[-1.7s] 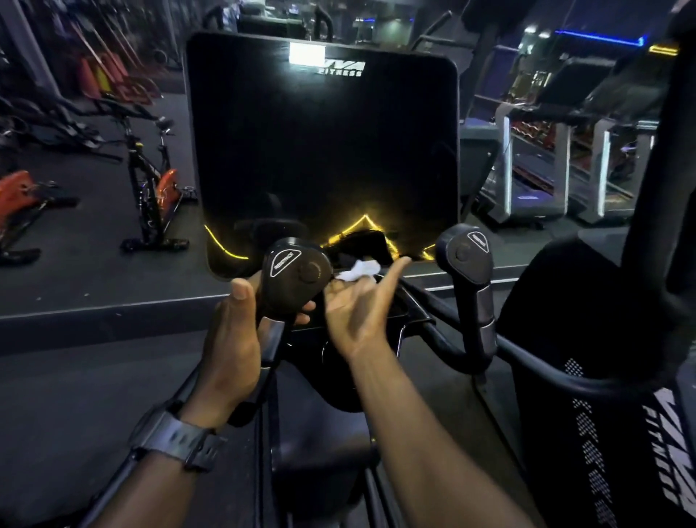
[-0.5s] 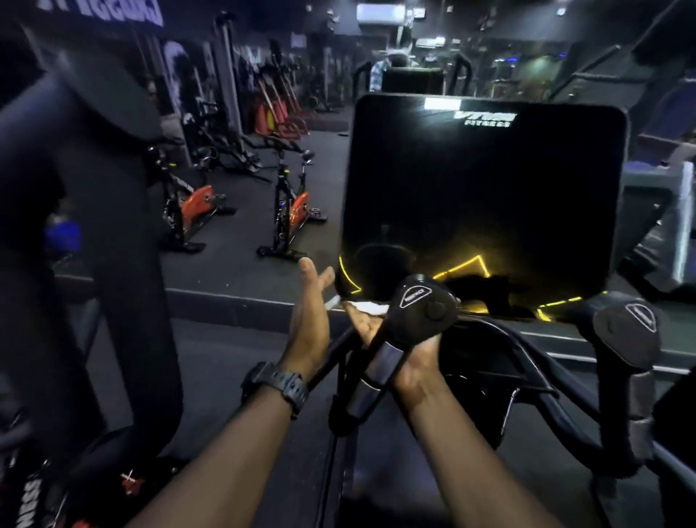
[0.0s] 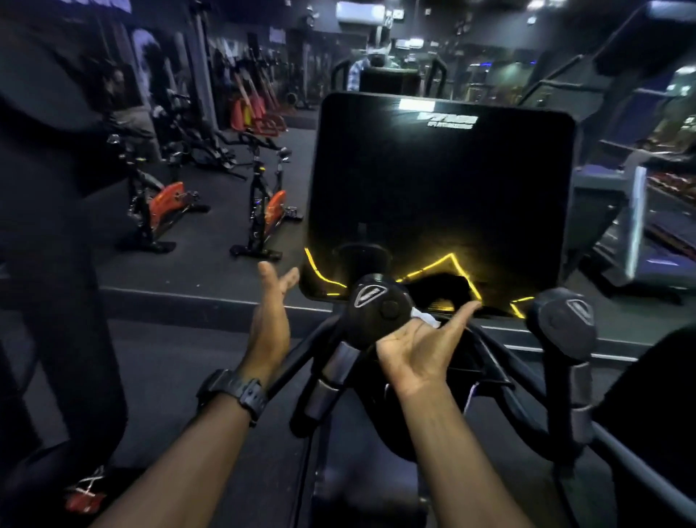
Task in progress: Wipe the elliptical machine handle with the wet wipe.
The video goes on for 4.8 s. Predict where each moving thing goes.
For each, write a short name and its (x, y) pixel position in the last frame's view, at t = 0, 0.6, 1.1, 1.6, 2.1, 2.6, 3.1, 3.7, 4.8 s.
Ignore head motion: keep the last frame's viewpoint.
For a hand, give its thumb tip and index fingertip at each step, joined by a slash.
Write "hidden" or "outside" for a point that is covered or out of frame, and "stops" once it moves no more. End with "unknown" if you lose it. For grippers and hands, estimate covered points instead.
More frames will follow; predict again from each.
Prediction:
white wet wipe: (407, 307) (500, 305) (408, 274) (341, 278) (342, 260) (334, 253) (364, 265) (526, 283) (522, 263)
left hand: (259, 262)/(300, 263) (269, 253)/(302, 261) (262, 249)/(301, 260) (273, 249)/(309, 257) (274, 237)/(306, 255) (281, 234)/(321, 252) (295, 192)/(342, 210) (295, 192)/(336, 211) (285, 154)/(346, 175)

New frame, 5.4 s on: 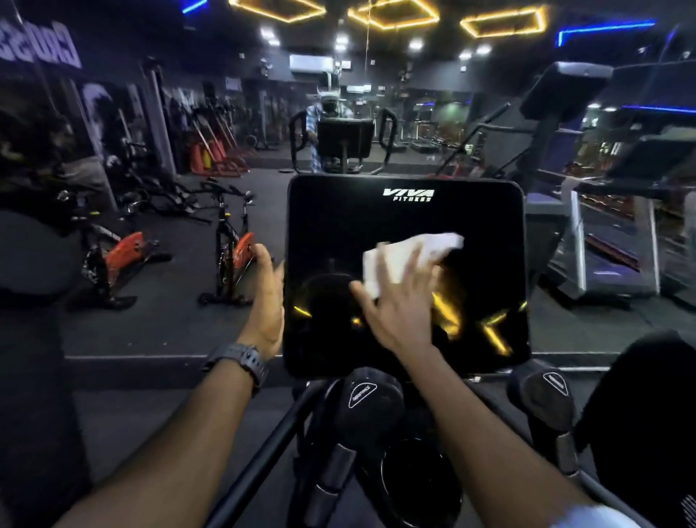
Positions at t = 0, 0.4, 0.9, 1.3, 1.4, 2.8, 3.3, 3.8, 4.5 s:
white wet wipe: (405, 258) (328, 227) (287, 274) (281, 207) (278, 221) (441, 187) (494, 181) (446, 177) (460, 180)
left hand: (260, 246)/(317, 250) (257, 250)/(311, 254) (228, 246)/(295, 266) (222, 252)/(287, 265) (223, 251)/(289, 265) (269, 243)/(293, 242) (326, 204)/(300, 196) (364, 198)/(338, 180) (394, 197)/(354, 180)
right hand: (359, 284)/(387, 250) (294, 285)/(320, 229) (319, 343)/(291, 280) (293, 257)/(281, 203) (293, 280)/(278, 216) (443, 182)/(449, 170) (448, 218)/(486, 178) (400, 215)/(433, 175) (412, 224)/(447, 179)

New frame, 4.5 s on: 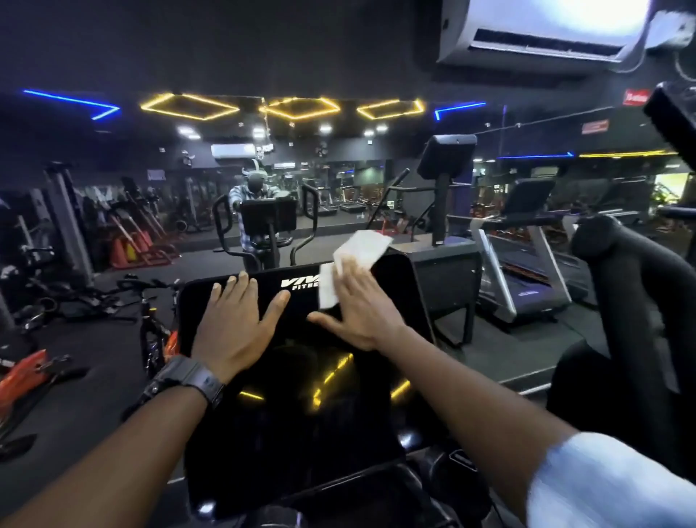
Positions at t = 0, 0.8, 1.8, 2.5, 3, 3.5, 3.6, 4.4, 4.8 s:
white wet wipe: (350, 262) (415, 279) (436, 367) (397, 358) (352, 372) (309, 347) (283, 293) (249, 354) (276, 330)
left hand: (284, 293)/(251, 277) (366, 304)/(324, 286) (365, 304)/(338, 287) (327, 328)/(313, 311) (287, 365)/(277, 331) (243, 389)/(236, 357) (237, 391)/(229, 359) (211, 393)/(207, 357) (227, 400)/(224, 357)
right hand: (312, 312)/(341, 261) (388, 314)/(400, 276) (417, 398)/(436, 346) (400, 418)/(383, 362) (376, 429)/(343, 380) (340, 399)/(303, 354) (293, 365)/(274, 309) (235, 434)/(237, 379) (242, 400)/(258, 349)

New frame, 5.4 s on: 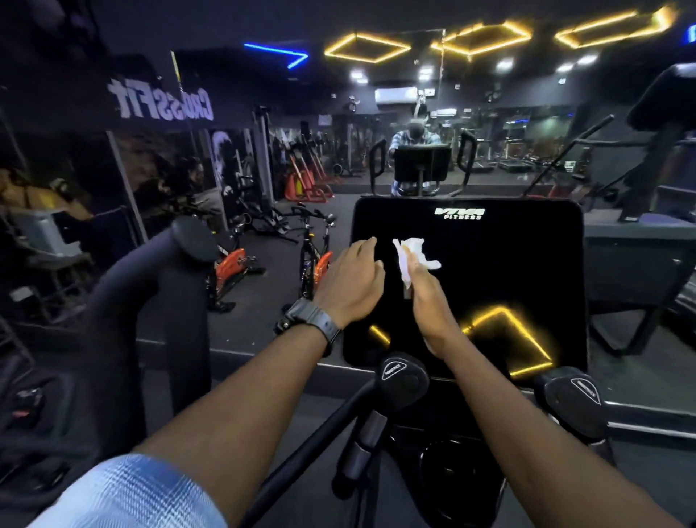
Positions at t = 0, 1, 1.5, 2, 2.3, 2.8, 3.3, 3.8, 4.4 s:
white wet wipe: (412, 259) (168, 225) (164, 244) (141, 265) (149, 265) (134, 252) (122, 248) (106, 250) (99, 307)
left hand: (377, 261)/(372, 242) (147, 221)/(178, 250) (124, 230)/(179, 238) (119, 228)/(170, 223) (108, 221)/(174, 230) (123, 219)/(164, 231) (37, 224)/(124, 251) outside/(100, 278) (16, 254)/(143, 269)
right hand: (402, 251)/(388, 242) (75, 263)/(179, 205) (84, 272)/(192, 210) (47, 319)/(168, 238) (78, 335)/(158, 246) (117, 377)/(126, 271) (106, 319)/(133, 228) (111, 298)/(149, 227) (34, 355)/(87, 321)

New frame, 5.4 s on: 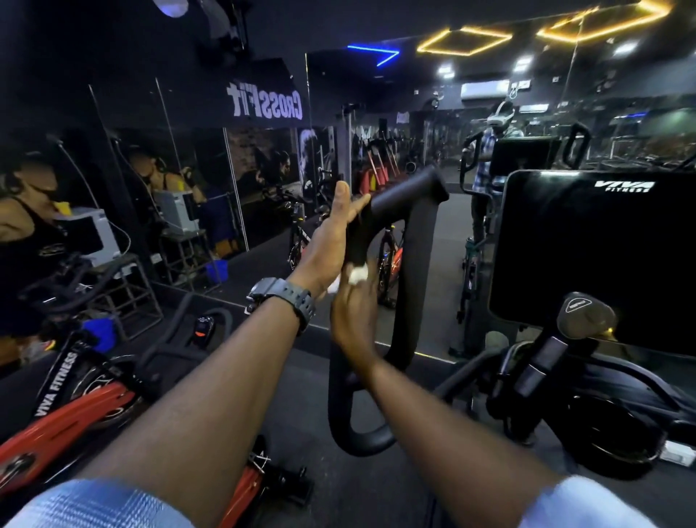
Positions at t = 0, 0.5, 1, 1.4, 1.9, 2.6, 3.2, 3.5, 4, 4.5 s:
white wet wipe: (356, 275) (347, 309) (341, 312) (336, 314) (330, 317) (346, 382) (347, 388) (347, 390) (391, 321) hidden
left hand: (342, 179)/(375, 194) (343, 184)/(371, 194) (305, 171)/(358, 205) (299, 260)/(337, 265) (287, 328)/(340, 337) (305, 327)/(351, 335) (311, 333)/(348, 336) (310, 335)/(342, 335) (318, 333)/(342, 339) (322, 335)/(343, 344)
right hand: (347, 267)/(355, 258) (339, 323)/(366, 283) (342, 250)/(335, 232) (348, 304)/(346, 293) (352, 332)/(333, 310) (354, 378)/(371, 377) (355, 386)/(368, 382) (351, 380)/(366, 372) (407, 314)/(389, 287) (352, 385)/(353, 354)

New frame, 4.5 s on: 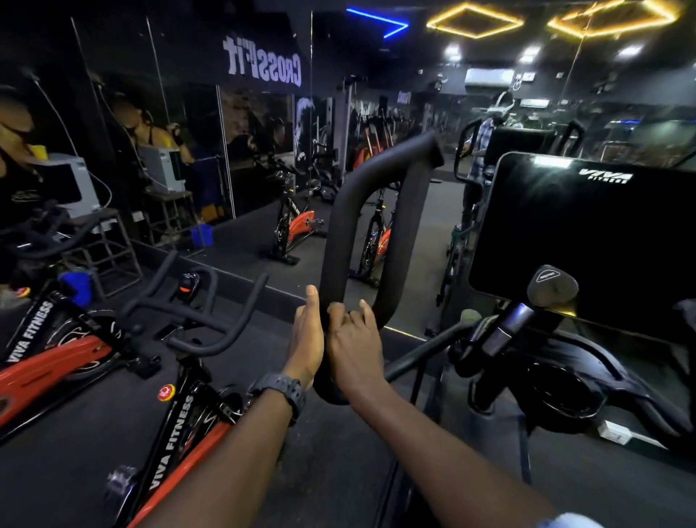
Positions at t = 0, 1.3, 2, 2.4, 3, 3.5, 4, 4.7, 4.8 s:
white wet wipe: hidden (437, 178) (408, 237) (412, 282) (424, 251) (433, 174) (417, 139) (434, 148) (436, 175)
left hand: (310, 286)/(328, 301) (372, 271)/(383, 269) (350, 232)/(394, 251) (362, 212)/(406, 226) (379, 194)/(407, 201) (389, 188)/(402, 201) (374, 194)/(404, 205) stops
right hand: (334, 335)/(338, 307) (440, 160)/(426, 158) (401, 234)/(428, 210) (409, 264)/(383, 266) (415, 235)/(399, 228) (439, 173)/(459, 135) (421, 156)/(415, 122) (447, 153)/(445, 123) (443, 192)/(434, 171)

